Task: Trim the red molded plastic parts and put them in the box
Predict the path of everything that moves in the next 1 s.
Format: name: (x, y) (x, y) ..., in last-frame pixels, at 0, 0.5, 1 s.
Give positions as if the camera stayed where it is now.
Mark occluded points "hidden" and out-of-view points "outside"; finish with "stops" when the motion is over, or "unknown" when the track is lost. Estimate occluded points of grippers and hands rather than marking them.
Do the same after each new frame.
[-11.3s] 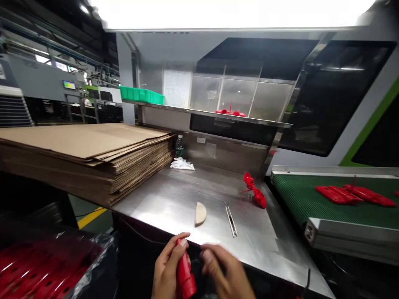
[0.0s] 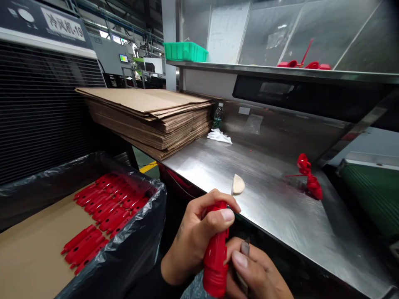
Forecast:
red molded plastic parts: (216, 252) (199, 231) (191, 220)

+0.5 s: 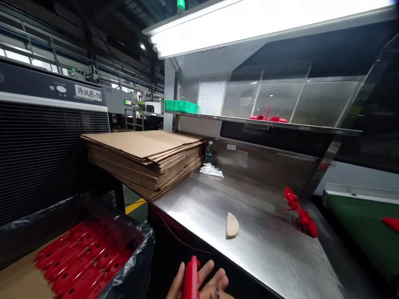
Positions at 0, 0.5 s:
red molded plastic parts: (192, 293) (184, 279)

